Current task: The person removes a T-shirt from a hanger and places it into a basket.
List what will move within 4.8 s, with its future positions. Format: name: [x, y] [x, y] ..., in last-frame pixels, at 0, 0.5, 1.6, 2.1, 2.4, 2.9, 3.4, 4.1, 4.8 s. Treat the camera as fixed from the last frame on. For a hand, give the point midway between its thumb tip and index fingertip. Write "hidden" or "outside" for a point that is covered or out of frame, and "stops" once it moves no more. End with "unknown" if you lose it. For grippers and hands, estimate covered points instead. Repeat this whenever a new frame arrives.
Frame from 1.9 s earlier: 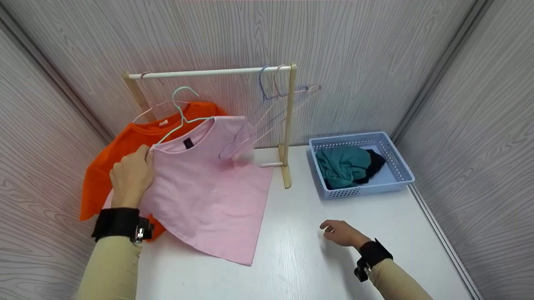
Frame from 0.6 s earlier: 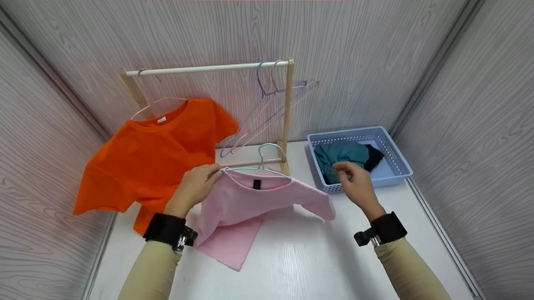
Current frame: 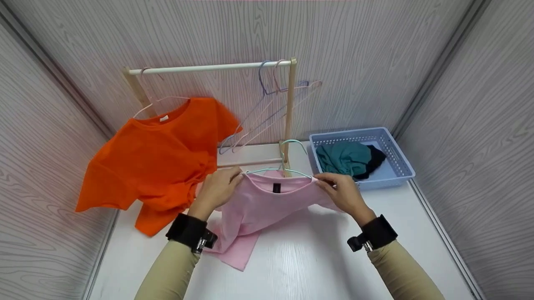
pink T-shirt: [262, 207] [265, 208] [263, 213] [263, 211] [262, 211] [262, 212] [261, 217] [266, 209] [266, 219]
mint green hanger: [279, 171] [280, 173] [262, 179] [257, 179] [253, 180] [251, 180] [271, 174] [292, 156] [223, 161]
left hand: [240, 173] [262, 172] [252, 179] [245, 180] [240, 181] [239, 182] [258, 173] [281, 155] [212, 157]
right hand: [312, 174] [312, 173] [316, 186] [327, 180] [331, 180] [330, 185] [302, 190] [262, 217] [299, 216]

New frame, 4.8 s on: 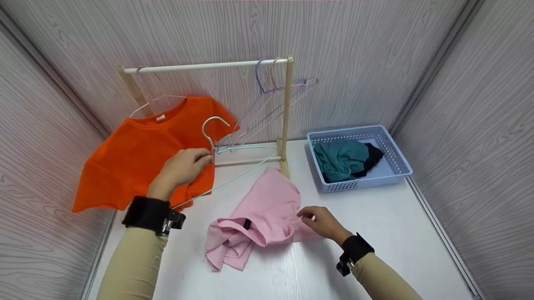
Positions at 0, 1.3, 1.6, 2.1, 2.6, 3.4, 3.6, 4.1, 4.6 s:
pink T-shirt: [263, 218] [263, 218] [263, 218] [263, 218] [263, 218] [264, 219] [263, 225] [270, 235] [288, 233]
mint green hanger: [220, 160] [233, 96] [235, 103] stops
left hand: [210, 156] [218, 98] [221, 102] [194, 121] [197, 181] [219, 206] stops
right hand: [297, 214] [313, 213] [311, 215] [302, 216] [272, 222] [261, 214] [253, 231] [272, 234] [288, 220]

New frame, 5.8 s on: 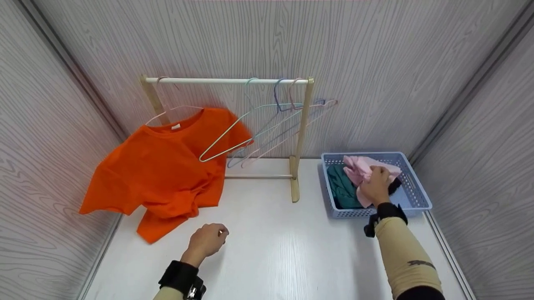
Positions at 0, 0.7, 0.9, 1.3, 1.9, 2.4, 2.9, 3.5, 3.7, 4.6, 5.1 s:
pink T-shirt: [365, 175] [347, 194] [360, 183] [379, 194] [381, 202] stops
orange T-shirt: [165, 169] [165, 169] [165, 169] [165, 169] [165, 169] [165, 169] [165, 169] [179, 169] [181, 169] [176, 182] [171, 207]
pink wire hanger: [174, 109] [174, 109] [174, 109] [174, 109] [174, 109] [174, 109] [174, 109] [178, 113] [184, 112] [185, 132] [179, 177]
light blue plastic basket: [375, 185] [358, 201] stops
left hand: [225, 230] [230, 229] [229, 230] [228, 233] [227, 221] [180, 179] [136, 136] [147, 138] [152, 136] [141, 155] [137, 192]
right hand: [364, 169] [348, 187] [364, 178] [361, 203] [343, 203] [311, 219] [309, 232] [309, 240] [308, 241] [306, 246] [308, 248]

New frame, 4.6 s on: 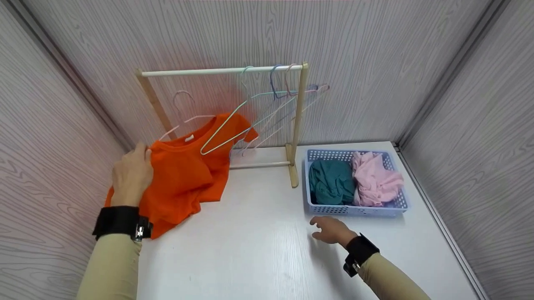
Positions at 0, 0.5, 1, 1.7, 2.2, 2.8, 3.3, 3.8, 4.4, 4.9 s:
orange T-shirt: [182, 172] [178, 197] [209, 198] [272, 207] [272, 214] [273, 215] [271, 215] [262, 226] [261, 227] [266, 229]
pink wire hanger: [184, 123] [181, 169] [224, 177] [275, 165] [270, 178] [255, 188] [250, 189] [262, 187] [279, 178] [276, 171]
left hand: [143, 149] [142, 186] [180, 180] [232, 170] [261, 174] [247, 188] [242, 189] [250, 186] [270, 177] [268, 171]
right hand: [309, 227] [311, 228] [309, 195] [320, 173] [315, 180] [328, 182] [331, 184] [292, 208] [260, 218] [260, 243]

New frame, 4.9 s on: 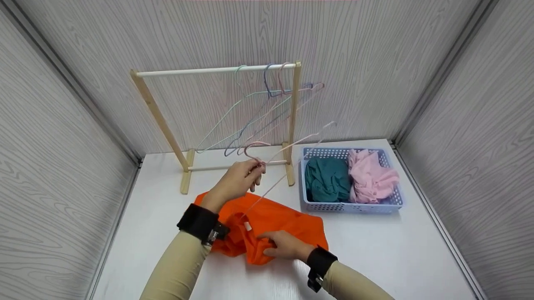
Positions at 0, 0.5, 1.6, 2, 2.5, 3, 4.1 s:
orange T-shirt: [263, 227] [263, 226] [249, 234] stops
pink wire hanger: [271, 169] [284, 168] [190, 177] [197, 158] [230, 113] [249, 99] [254, 106]
left hand: [263, 169] [274, 169] [179, 170] [189, 143] [223, 103] [239, 90] [219, 116]
right hand: [256, 241] [243, 228] [294, 227] [297, 226] [305, 227] [307, 233] [299, 235]

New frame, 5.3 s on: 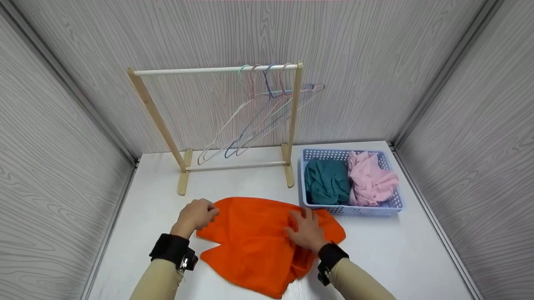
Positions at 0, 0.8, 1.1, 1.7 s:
orange T-shirt: [265, 242] [265, 241] [267, 232] [304, 172]
right hand: [282, 222] [286, 230] [285, 215] [326, 152]

